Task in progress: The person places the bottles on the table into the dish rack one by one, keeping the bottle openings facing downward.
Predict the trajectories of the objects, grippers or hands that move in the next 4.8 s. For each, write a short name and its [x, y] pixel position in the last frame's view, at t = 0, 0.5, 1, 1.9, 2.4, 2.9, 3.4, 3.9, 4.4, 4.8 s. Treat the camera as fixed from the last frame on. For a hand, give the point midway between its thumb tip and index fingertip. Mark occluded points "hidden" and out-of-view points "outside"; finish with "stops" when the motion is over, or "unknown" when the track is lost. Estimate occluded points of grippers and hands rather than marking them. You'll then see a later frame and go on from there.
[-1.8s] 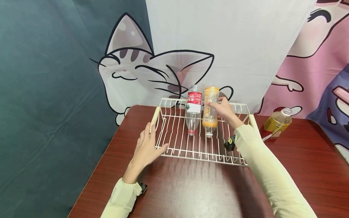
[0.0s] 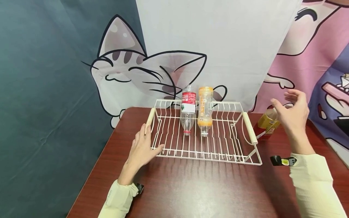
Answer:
bottle with yellow and red label: [269, 123] [269, 123] [269, 122] [271, 121] [277, 112] [272, 103] [249, 103] [223, 109] [209, 114] [204, 119]
left hand: [155, 135] [154, 133] [154, 130] [159, 126] [163, 126] [169, 125] [176, 125] [183, 124] [188, 122] [194, 121]
right hand: [281, 94] [285, 111] [273, 120] [275, 121] [281, 111] [274, 102] [251, 102] [224, 110] [212, 115] [207, 120]

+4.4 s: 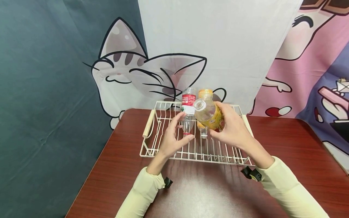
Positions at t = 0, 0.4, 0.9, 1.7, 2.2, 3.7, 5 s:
bottle with yellow and red label: [210, 115] [205, 120] [200, 123] [197, 124] [199, 122] [205, 122] [210, 123]
left hand: [189, 124] [195, 122] [197, 122] [194, 122] [190, 119] [193, 120] [195, 125]
right hand: [212, 117] [208, 121] [201, 124] [198, 126] [214, 125] [219, 123] [225, 121]

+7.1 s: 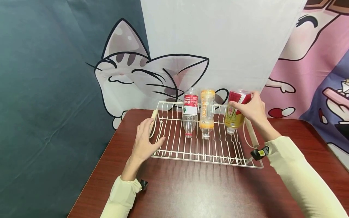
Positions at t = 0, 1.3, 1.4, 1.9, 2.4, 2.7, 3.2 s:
bottle with yellow and red label: [236, 111] [227, 118] [227, 118] [226, 118] stops
left hand: [159, 129] [156, 138] stops
right hand: [240, 97] [229, 103] [229, 104] [227, 104] [225, 104] [226, 102] [228, 98]

